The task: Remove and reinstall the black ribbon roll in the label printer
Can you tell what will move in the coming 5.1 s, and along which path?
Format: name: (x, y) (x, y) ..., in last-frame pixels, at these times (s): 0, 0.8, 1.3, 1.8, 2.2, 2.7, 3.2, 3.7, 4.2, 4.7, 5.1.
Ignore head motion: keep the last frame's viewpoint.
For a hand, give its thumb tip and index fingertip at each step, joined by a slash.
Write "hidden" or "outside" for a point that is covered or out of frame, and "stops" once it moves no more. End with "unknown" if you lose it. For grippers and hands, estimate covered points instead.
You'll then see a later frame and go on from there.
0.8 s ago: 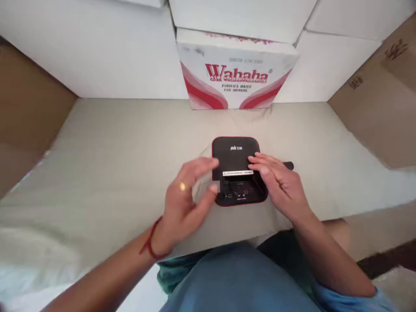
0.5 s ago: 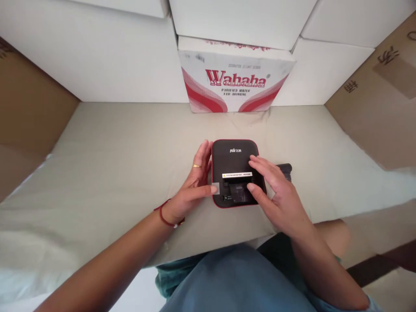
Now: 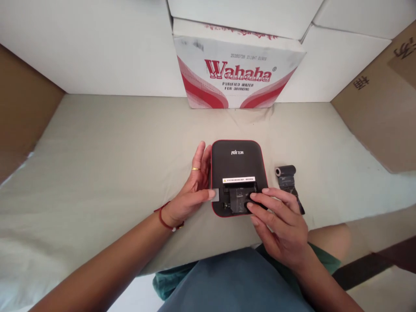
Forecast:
black ribbon roll with thick white core: (239, 198) (235, 172) (296, 158) (266, 200) stops
black ribbon roll with thin white core: (286, 176) (286, 176) (286, 176) (286, 176) (288, 190) (241, 177) (231, 166) (234, 176) stops
left hand: (218, 194)/(204, 141) (220, 193)/(217, 146) (218, 192)/(216, 146) (218, 191)/(217, 146) (218, 190)/(217, 147) (218, 192)/(218, 147) (219, 191)/(218, 146) (217, 189)/(213, 147) (234, 219)/(245, 206) (234, 215)/(249, 206) (229, 215)/(246, 204)
right hand: (257, 213)/(247, 208) (241, 168)/(237, 166) (296, 161)/(286, 145) (288, 165)/(281, 161) (290, 184)/(284, 178) (248, 173)/(237, 163) (239, 164)/(230, 157) (243, 226)/(229, 213) (282, 193)/(260, 188) (275, 142)/(248, 149) (257, 183)/(242, 177)

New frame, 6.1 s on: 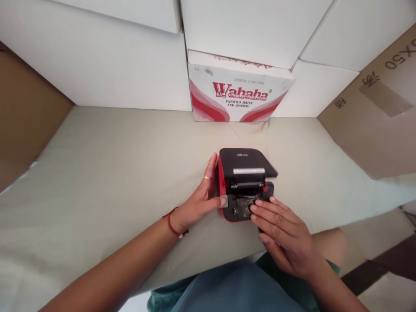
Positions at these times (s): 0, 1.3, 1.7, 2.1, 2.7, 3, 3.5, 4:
black ribbon roll with thick white core: (268, 221) (268, 221) (271, 192) (304, 208) (239, 175) (239, 174) (244, 204) (244, 204)
black ribbon roll with thin white core: (246, 199) (286, 189) stops
left hand: (230, 198)/(214, 151) (227, 196)/(223, 154) (226, 197)/(223, 154) (226, 197)/(223, 154) (224, 204)/(234, 183) (226, 211)/(241, 195) (234, 222)/(249, 214) (234, 219)/(249, 218)
right hand: (262, 232)/(247, 218) (288, 184)/(282, 178) (267, 191)/(259, 188) (303, 211)/(291, 200) (243, 171)/(236, 163) (241, 171)/(233, 168) (259, 230)/(243, 212) (291, 123)/(264, 114)

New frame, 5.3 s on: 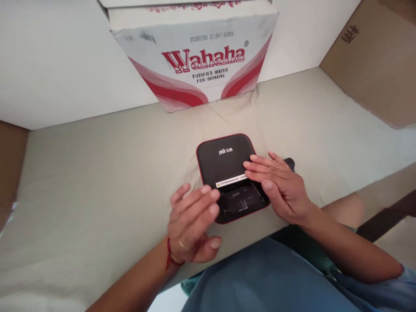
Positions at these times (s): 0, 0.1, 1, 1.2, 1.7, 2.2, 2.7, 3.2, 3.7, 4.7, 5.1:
black ribbon roll with thick white core: (238, 199) (238, 199) (238, 199) (238, 199) (230, 168) (242, 170) (262, 174) stops
black ribbon roll with thin white core: (289, 164) (289, 164) (289, 164) (289, 164) (289, 164) (289, 164) (289, 164) (288, 187) (246, 180) (227, 165) (227, 165)
left hand: (214, 240)/(219, 200) (200, 229)/(212, 192) (215, 198)/(189, 145) (215, 199)/(192, 146) (215, 201)/(195, 147) (215, 201)/(198, 148) (213, 199)/(200, 150) (214, 199)/(201, 149) (214, 200)/(202, 149) (215, 200)/(203, 150) (211, 204)/(195, 161)
right hand: (261, 182)/(240, 177) (261, 180)/(241, 177) (266, 230)/(248, 208) (265, 230)/(247, 211) (229, 159)/(231, 166) unknown

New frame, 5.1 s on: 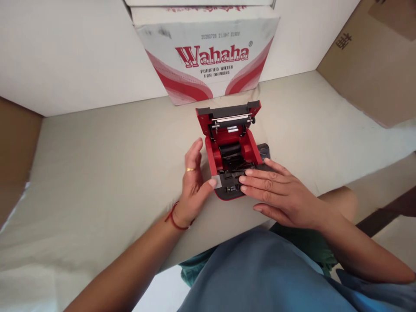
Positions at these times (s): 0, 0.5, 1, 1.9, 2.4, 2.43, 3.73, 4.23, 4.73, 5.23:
black ribbon roll with thick white core: (264, 152) (264, 152) (264, 152) (264, 152) (264, 152) (264, 152) (264, 152) (263, 154) (309, 169) (230, 152)
black ribbon roll with thin white core: (231, 152) (231, 152) (231, 152) (231, 152) (231, 152) (231, 152) (291, 153) (288, 146) stops
left hand: (216, 184)/(202, 144) (231, 200)/(250, 192) (229, 199)/(249, 199) (212, 184)/(211, 156) (216, 184)/(191, 135) (216, 184)/(191, 135) (196, 162)/(192, 144) (204, 172)/(198, 178) (202, 159)/(203, 160) (218, 194)/(229, 179)
right hand: (254, 204)/(237, 189) (283, 102)/(259, 91) (267, 141)/(243, 145) (261, 159)/(242, 160) (263, 205)/(246, 193) (263, 204)/(246, 192) (284, 155)/(269, 149) (265, 152)/(254, 145) (311, 170)/(299, 160) (239, 149)/(229, 141)

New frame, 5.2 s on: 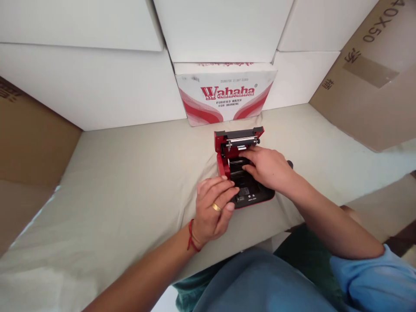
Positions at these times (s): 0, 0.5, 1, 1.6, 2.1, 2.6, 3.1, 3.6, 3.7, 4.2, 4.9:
black ribbon roll with thick white core: (239, 166) (237, 168) (252, 184) (252, 184) (252, 184) (252, 184) (252, 184) (238, 169) (238, 168) (257, 170) (266, 183)
left hand: (229, 202)/(240, 188) (237, 204)/(247, 188) (240, 207)/(254, 202) (239, 206)/(250, 203) (226, 204)/(233, 181) (223, 188)/(222, 168) (228, 190)/(207, 152) (228, 189)/(216, 153) stops
right hand: (246, 165)/(237, 158) (245, 170)/(234, 165) (266, 190)/(252, 178) (271, 141)/(249, 149) (262, 171)/(247, 174) (267, 213)/(253, 197) (264, 213)/(252, 195) (245, 164)/(239, 168) (244, 162)/(238, 167) (264, 176)/(259, 166) (282, 164)/(275, 164)

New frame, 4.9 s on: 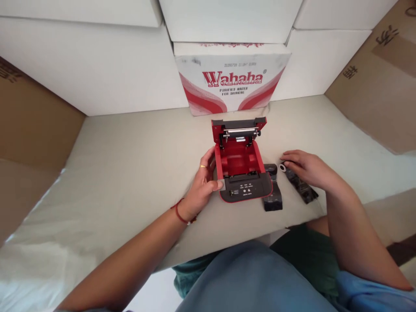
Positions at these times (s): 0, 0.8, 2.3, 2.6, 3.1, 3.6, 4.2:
black ribbon roll with thin white core: (291, 169) (347, 208) (235, 161) stops
left hand: (224, 183)/(218, 146) (225, 182)/(217, 145) (236, 202)/(250, 195) (235, 201)/(248, 197) (233, 198)/(248, 202) (219, 192)/(219, 162) (219, 180)/(199, 141)
right hand: (287, 161)/(279, 160) (330, 197)/(311, 181) (264, 134)/(259, 139) (271, 113)/(252, 112) (276, 164)/(251, 164) (271, 164)/(250, 166) (271, 203)/(252, 188)

